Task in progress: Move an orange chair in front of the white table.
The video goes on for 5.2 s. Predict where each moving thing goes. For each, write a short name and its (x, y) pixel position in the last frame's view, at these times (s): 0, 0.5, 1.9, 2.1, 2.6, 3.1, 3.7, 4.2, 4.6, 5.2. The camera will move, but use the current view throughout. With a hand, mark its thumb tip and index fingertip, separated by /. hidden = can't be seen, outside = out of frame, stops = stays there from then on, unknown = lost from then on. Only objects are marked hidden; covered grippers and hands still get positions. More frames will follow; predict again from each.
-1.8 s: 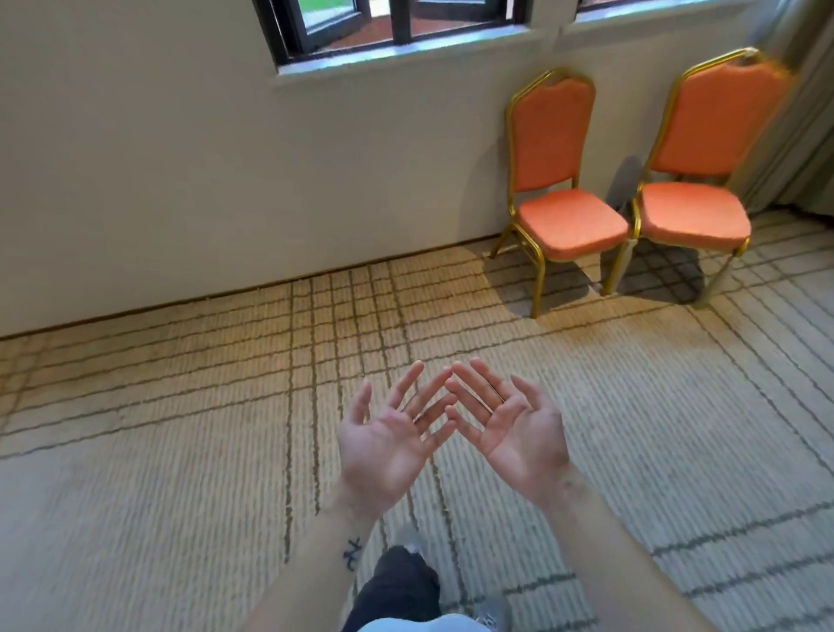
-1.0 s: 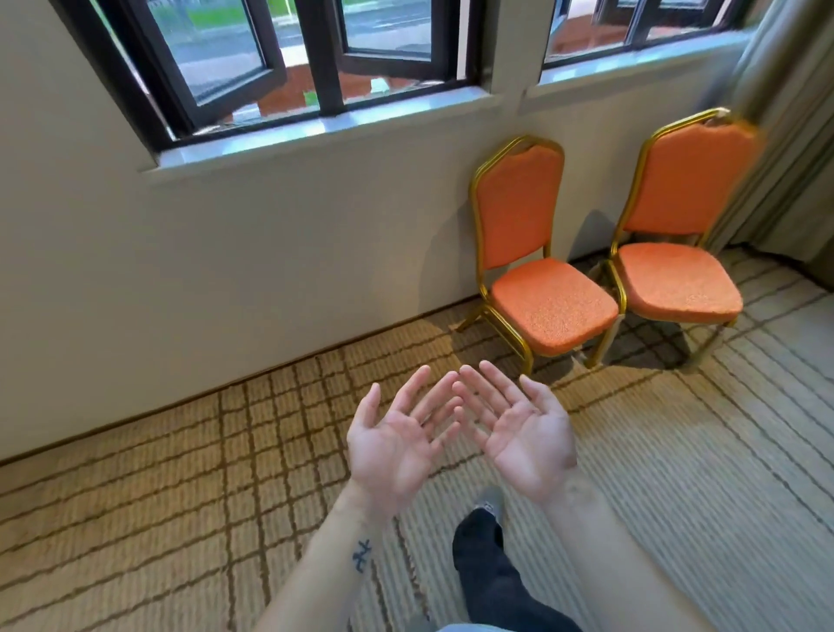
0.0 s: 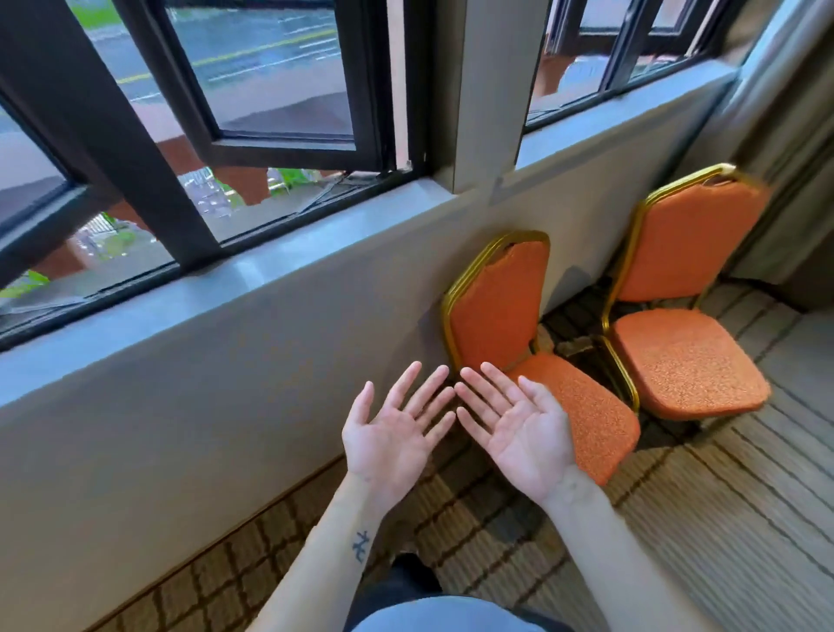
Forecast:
orange chair with gold frame: (521, 352) (521, 352) (521, 352) (521, 352) (521, 352) (521, 352) (521, 352) (521, 352) (521, 352) (632, 491)
left hand: (379, 383)/(422, 374) (416, 268)/(449, 273) (475, 221)/(493, 228) (478, 221)/(495, 229) (536, 230)/(550, 244) (643, 245)/(654, 265) (797, 315)/(804, 326) (832, 354)/outside (811, 364)/outside outside
right hand: (518, 380)/(484, 370) (525, 291)/(500, 286) (527, 242)/(511, 245) (537, 243)/(518, 243) (598, 270)/(571, 264) (697, 314)/(656, 293) (833, 380)/(812, 364) outside outside (820, 418)/outside

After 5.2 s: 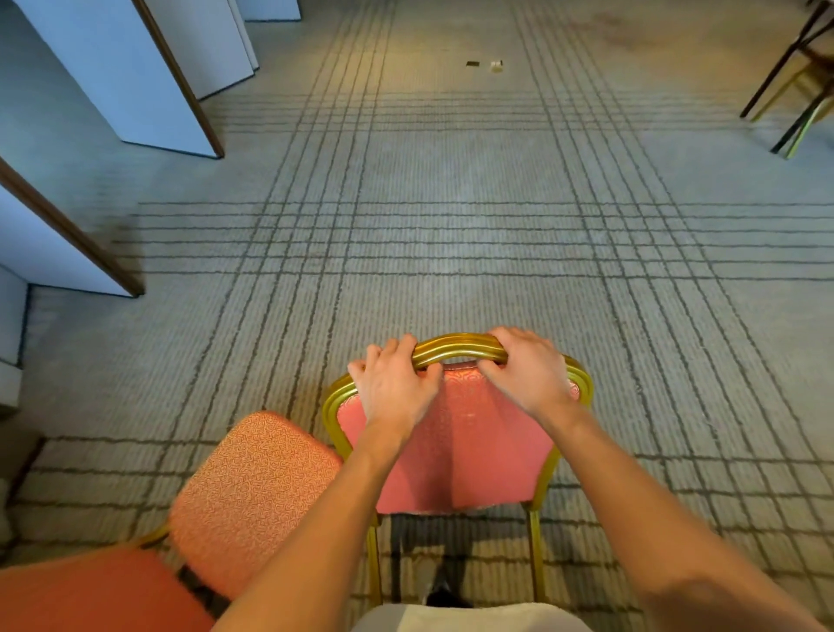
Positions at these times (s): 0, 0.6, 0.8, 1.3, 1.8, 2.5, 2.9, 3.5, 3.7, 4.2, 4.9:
orange chair with gold frame: (456, 440) (457, 435) (460, 415) (474, 328) (517, 231) (554, 97) (604, 55) (633, 20) (642, 1) outside outside
left hand: (433, 362)/(417, 361) (436, 362)/(415, 327) (437, 341)/(417, 343) (444, 269)/(429, 277) (497, 188)/(481, 192) (556, 67)/(537, 62) (603, 31)/(589, 21) outside outside outside outside
right hand: (479, 360)/(486, 344) (476, 354)/(486, 341) (476, 333)/(495, 336) (484, 260)/(501, 268) (532, 186)/(549, 196) (583, 74)/(598, 77) (628, 36)/(641, 38) (654, 3)/(667, 5) outside outside outside

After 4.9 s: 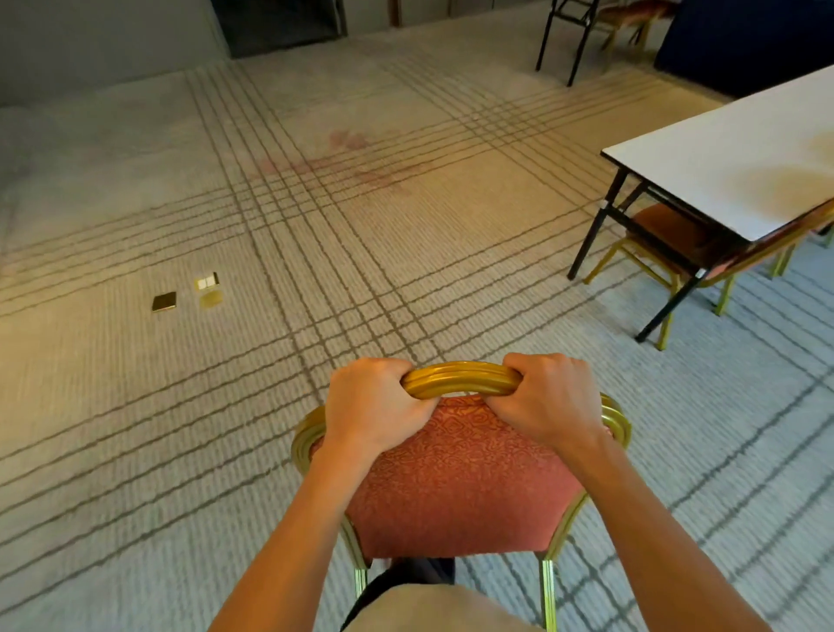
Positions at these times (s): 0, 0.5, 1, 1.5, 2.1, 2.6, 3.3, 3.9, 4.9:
orange chair with gold frame: (460, 476) (468, 253) (493, 140) (471, 87) (478, 37) (475, 10) outside outside outside
left hand: (436, 387)/(399, 404) (457, 209)/(430, 214) (482, 109)/(461, 112) (465, 59)/(451, 67) (473, 18)/(462, 17) outside outside outside outside
right hand: (487, 389)/(519, 396) (491, 214)/(515, 215) (506, 109)/(526, 112) (485, 67)/(501, 62) (489, 28)/(503, 22) outside outside outside outside

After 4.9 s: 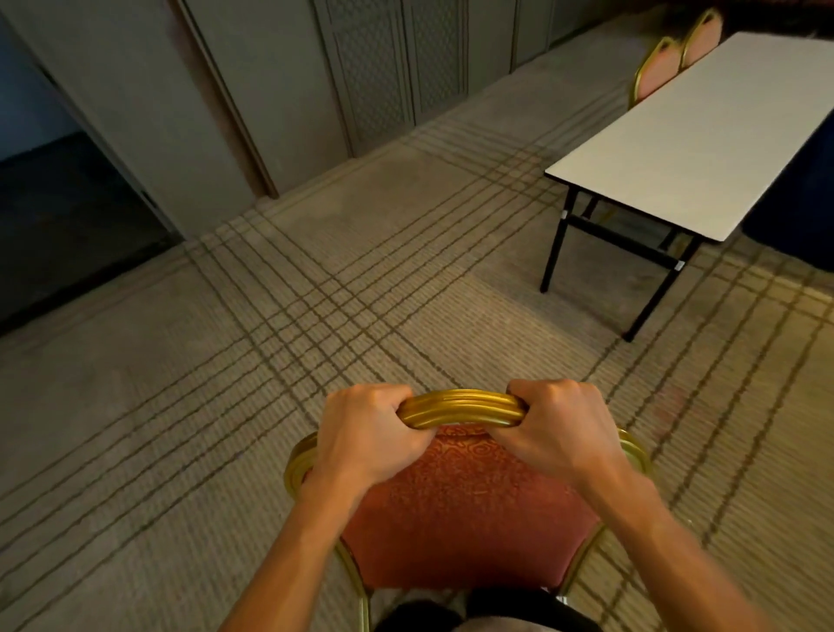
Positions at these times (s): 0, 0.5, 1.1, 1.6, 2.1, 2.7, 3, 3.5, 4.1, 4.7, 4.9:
orange chair with gold frame: (465, 506) (428, 275) (419, 163) (432, 102) (438, 71) (478, 44) (501, 36) (532, 26) (573, 34) (604, 39) (608, 47)
left hand: (436, 410)/(397, 423) (409, 231)/(383, 243) (406, 132)/(389, 137) (421, 88)/(408, 87) (437, 57)/(425, 54) (485, 31)/(475, 26) (512, 27)/(503, 20) (552, 22)/(545, 13) (599, 30)/(597, 22) (627, 36)/(630, 28) (628, 46)/(632, 38)
right hand: (485, 408)/(528, 422) (441, 218)/(468, 233) (435, 136)/(450, 138) (443, 78)/(459, 83) (453, 58)/(462, 56) (496, 32)/(504, 39) (520, 33)/(526, 32) (552, 20)/(552, 21) (590, 36)/(588, 35) (620, 36)/(611, 43) (623, 44)/(614, 50)

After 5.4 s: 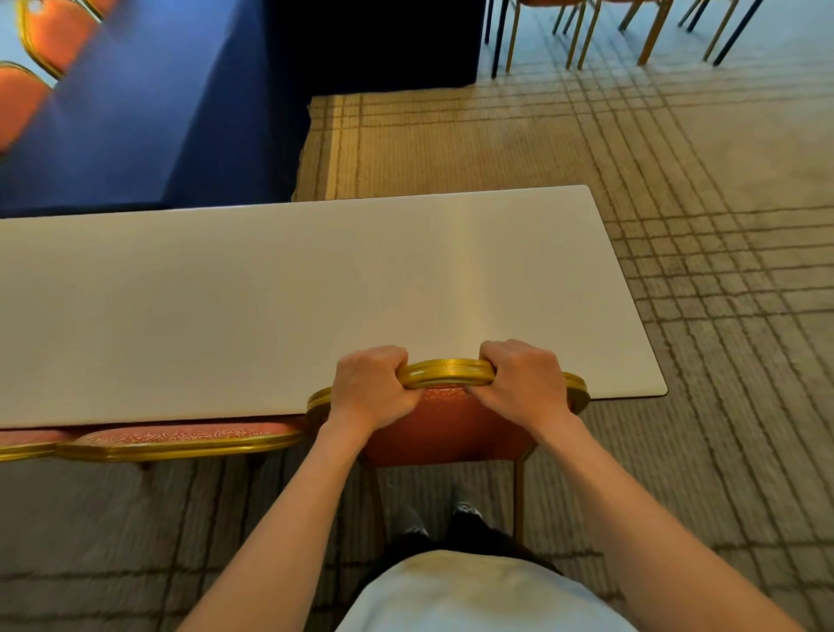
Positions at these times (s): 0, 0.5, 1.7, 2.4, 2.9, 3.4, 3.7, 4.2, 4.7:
orange chair with gold frame: (447, 424) (455, 519) outside outside (464, 588) (451, 516) (443, 467) (437, 422) (435, 435)
left hand: (417, 382)/(396, 384) (434, 501)/(419, 488) outside outside outside/(427, 627) (422, 550)/(424, 536) (404, 474)/(413, 470) (403, 417)/(406, 405) (396, 421)/(409, 427)
right hand: (467, 373)/(492, 375) (470, 497)/(477, 473) outside outside outside/(496, 621) (506, 544)/(489, 533) (486, 471)/(473, 469) (476, 415)/(466, 409) (489, 423)/(470, 430)

